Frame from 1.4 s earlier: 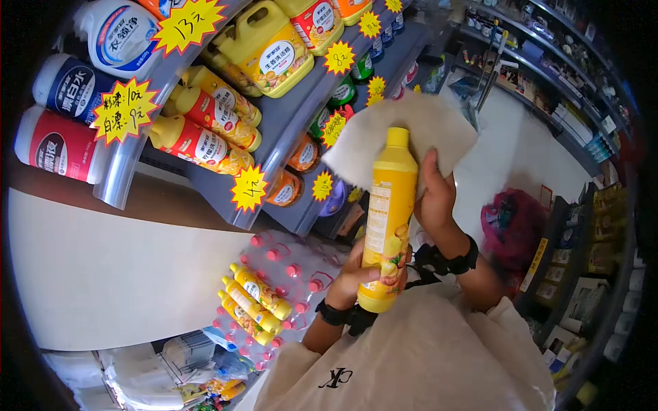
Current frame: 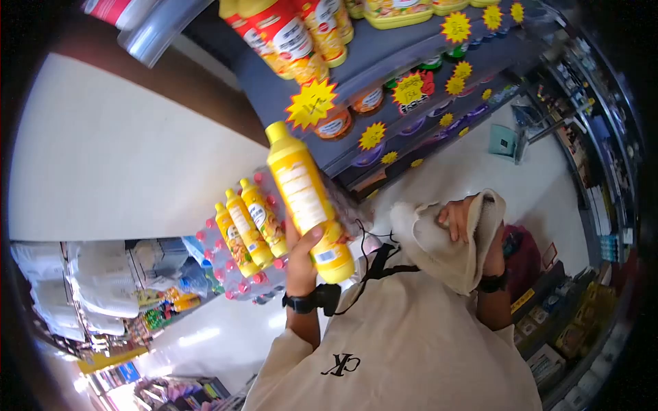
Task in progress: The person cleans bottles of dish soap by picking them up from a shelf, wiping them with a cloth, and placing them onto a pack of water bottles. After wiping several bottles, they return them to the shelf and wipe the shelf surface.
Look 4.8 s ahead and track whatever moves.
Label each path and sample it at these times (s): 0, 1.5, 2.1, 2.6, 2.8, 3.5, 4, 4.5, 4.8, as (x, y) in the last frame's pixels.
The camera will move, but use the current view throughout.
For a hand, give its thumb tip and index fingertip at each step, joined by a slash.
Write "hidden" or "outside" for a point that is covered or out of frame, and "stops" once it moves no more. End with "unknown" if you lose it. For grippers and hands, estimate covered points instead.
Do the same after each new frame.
off-white cleaning cloth: (447, 238) (332, 267) (335, 268) (332, 268) (332, 268) (337, 272) (335, 255) (399, 231) (438, 226)
yellow dish soap bottle: (306, 200) (221, 243) (221, 246) stops
left hand: (321, 230)/(311, 196) (220, 250)/(220, 249) (216, 255)/(224, 258) (224, 253)/(225, 255) (223, 253)/(226, 255) (222, 252)/(224, 255) (215, 250)/(198, 248) (393, 243)/(389, 212) (420, 147)/(418, 126)
right hand: (495, 208)/(475, 229) (334, 252)/(336, 243) (336, 253)/(333, 245) (334, 253)/(333, 245) (333, 254)/(332, 245) (337, 259)/(336, 249) (348, 246)/(347, 241) (406, 236)/(401, 233) (454, 227)/(450, 219)

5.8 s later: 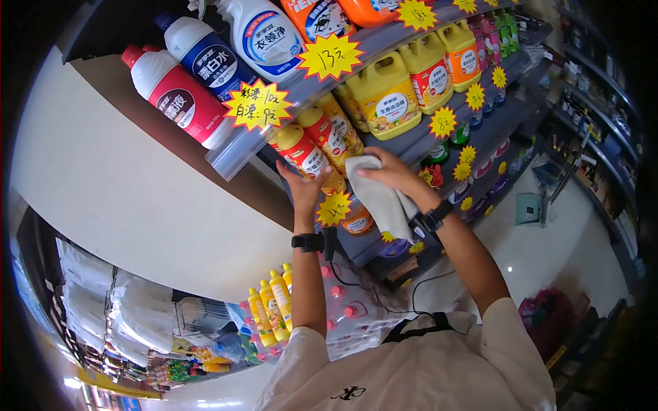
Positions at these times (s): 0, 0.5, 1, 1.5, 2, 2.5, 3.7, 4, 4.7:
off-white cleaning cloth: (380, 197) (360, 191) (351, 208) (363, 207) (369, 252) (368, 279) (417, 248) (426, 258) (414, 244)
yellow dish soap bottle: (340, 125) (340, 125) (340, 125) (340, 125) (336, 122) (334, 120) (458, 238) (449, 245) (422, 232)
left hand: (330, 168)/(281, 160) (329, 166)/(296, 151) (320, 178)/(307, 158) (308, 188)/(277, 178) (353, 251)/(350, 239) (357, 279)/(354, 268) (383, 227)/(416, 221) (422, 245)/(430, 235) (411, 242)/(401, 219)
right hand: (359, 173)/(365, 153) (340, 173)/(345, 151) (332, 184)/(346, 156) (349, 184)/(356, 171) (350, 146)/(359, 138) (345, 148)/(350, 136) (454, 285)/(449, 266) (441, 291)/(440, 270) (423, 303)/(438, 260)

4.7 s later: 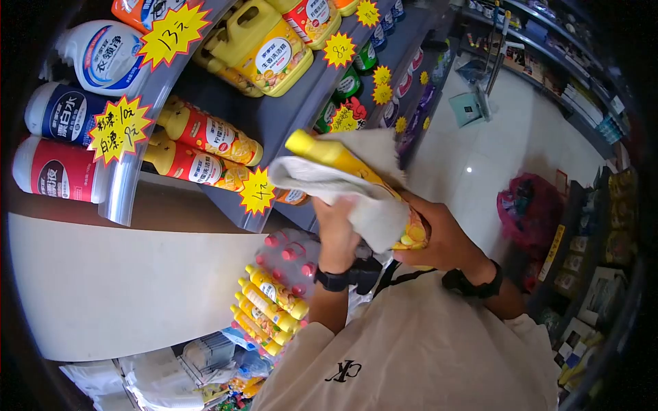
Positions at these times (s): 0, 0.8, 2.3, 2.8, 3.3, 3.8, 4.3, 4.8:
off-white cleaning cloth: (355, 193) (350, 218) (374, 246) (392, 226) (377, 251) (367, 146) (334, 233) (376, 214)
yellow dish soap bottle: (355, 177) (323, 193) (349, 181) (376, 164) (353, 209) (368, 228) (383, 266) (365, 219)
left hand: (350, 192)/(327, 171) (331, 214)/(339, 188) (366, 256)/(371, 211) (373, 211)/(358, 196) (332, 190)/(330, 172) (321, 192)/(362, 182) (313, 222)/(330, 193) (338, 203)/(354, 181)
right hand: (397, 258)/(392, 199) (392, 257)/(384, 225) (422, 183)/(410, 147) (394, 204)/(376, 185) (393, 217)/(381, 189) (404, 205)/(373, 173) (403, 281)/(377, 260) (372, 245)/(373, 188)

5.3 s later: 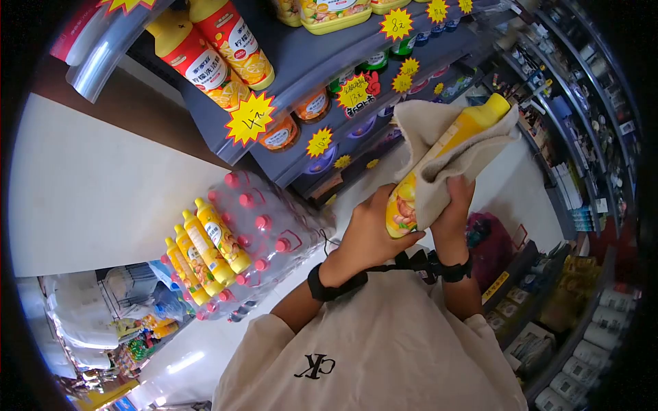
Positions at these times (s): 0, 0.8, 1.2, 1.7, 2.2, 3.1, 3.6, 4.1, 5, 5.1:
off-white cleaning cloth: (452, 164) (523, 161) (397, 228) (281, 249) (292, 260) (293, 265) (295, 267) (293, 260) (316, 254) (320, 259)
yellow dish soap bottle: (442, 159) (471, 172) (392, 181) (255, 233) (184, 254) (192, 253) stops
left hand: (420, 235)/(400, 190) (424, 231)/(408, 187) (302, 237)/(347, 246) (261, 264)/(262, 252) (190, 253)/(181, 258) (196, 253)/(185, 257) (179, 259)/(166, 259) (285, 290)/(274, 260) (159, 104)/(163, 97) (164, 72)/(166, 58)
right hand: (453, 171)/(454, 146) (481, 172)/(490, 147) (355, 243)/(376, 203) (273, 269)/(271, 256) (291, 271)/(299, 260) (293, 275)/(299, 263) (293, 279)/(299, 265) (294, 281)/(301, 250) (333, 261)/(335, 242) (338, 259)/(340, 241)

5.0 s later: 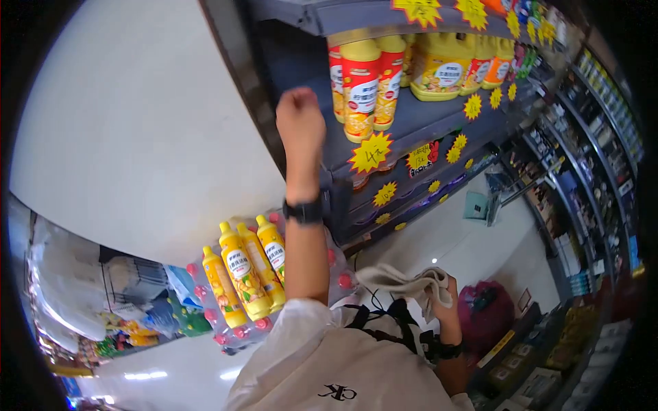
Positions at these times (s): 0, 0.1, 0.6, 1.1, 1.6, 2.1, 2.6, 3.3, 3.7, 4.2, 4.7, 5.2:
off-white cleaning cloth: (406, 283) (403, 290) (411, 290) (405, 287) (399, 284) (400, 289) (391, 301) (393, 287) (390, 292) (338, 315) (376, 280) (453, 201)
red-labelled yellow dish soap bottle: hidden hidden hidden hidden (305, 72) (309, 64) (310, 92) (310, 92) (310, 92) (310, 92) (310, 92) hidden
red-labelled yellow dish soap bottle: (337, 80) (337, 80) (337, 80) (337, 80) (337, 80) (337, 80) (345, 67) (338, 96) (338, 96) (338, 96) (338, 96) hidden
left hand: (311, 100)/(314, 95) (302, 74)/(302, 63) (349, 70)/(352, 61) (344, 65)/(343, 58) (316, 85)/(309, 67) (303, 77)/(289, 73) (320, 62)/(343, 72) (292, 75)/(295, 75) (354, 281)/(356, 278) (242, 280)/(224, 273) (343, 222)/(315, 184) (382, 117)/(336, 84)
right hand: (422, 290)/(426, 272) (421, 290)/(425, 274) (425, 297)/(437, 280) (420, 293)/(428, 276) (414, 289)/(424, 272) (413, 294)/(423, 277) (406, 303)/(411, 285) (410, 296)/(414, 286) (399, 287)/(395, 267) (334, 302)/(344, 300) (389, 260)/(384, 250) (445, 160)/(438, 151)

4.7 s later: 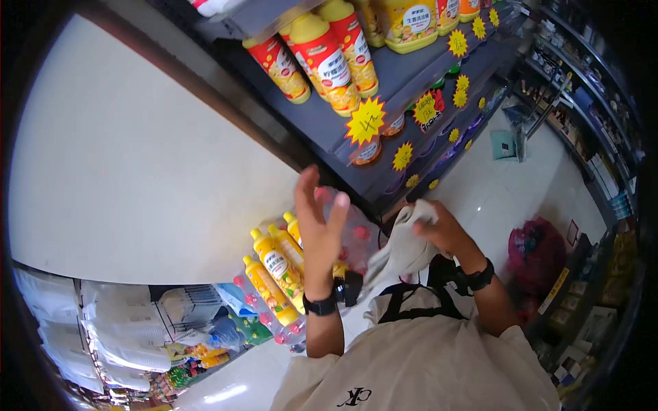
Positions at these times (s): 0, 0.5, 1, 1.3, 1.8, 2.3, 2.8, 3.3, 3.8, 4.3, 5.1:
off-white cleaning cloth: (403, 247) (465, 138) (421, 87) (393, 92) (391, 87) (387, 94) (383, 103) (434, 169) (386, 231) (357, 201) (339, 233)
yellow dish soap bottle: (295, 230) (295, 230) (295, 230) (295, 230) (295, 230) (295, 230) (295, 230) (295, 230) (295, 230) (309, 236) (322, 250)
red-labelled yellow dish soap bottle: (328, 65) (328, 65) (328, 66) (318, 78) (324, 73) (318, 73) (311, 83) (315, 88) stops
red-labelled yellow dish soap bottle: (355, 49) (355, 49) (355, 49) (349, 47) (351, 44) (342, 51) (333, 64) (342, 73) stops
left hand: (347, 197)/(311, 169) (358, 83)/(303, 68) (348, 61)/(307, 56) (251, 64)/(271, 53) (272, 61)/(274, 52) (304, 58)/(282, 56) (289, 72)/(276, 69) (449, 190)/(421, 169) (343, 255)/(328, 255) (328, 243)/(311, 248) (358, 264)/(323, 258)
right hand: (410, 223)/(405, 213) (439, 104)/(429, 97) (396, 59)/(375, 33) (368, 73)/(349, 47) (363, 72)/(338, 49) (358, 84)/(329, 66) (354, 90)/(332, 62) (419, 175)/(401, 155) (403, 225)/(387, 216) (374, 205)/(368, 189) (371, 241)/(364, 226)

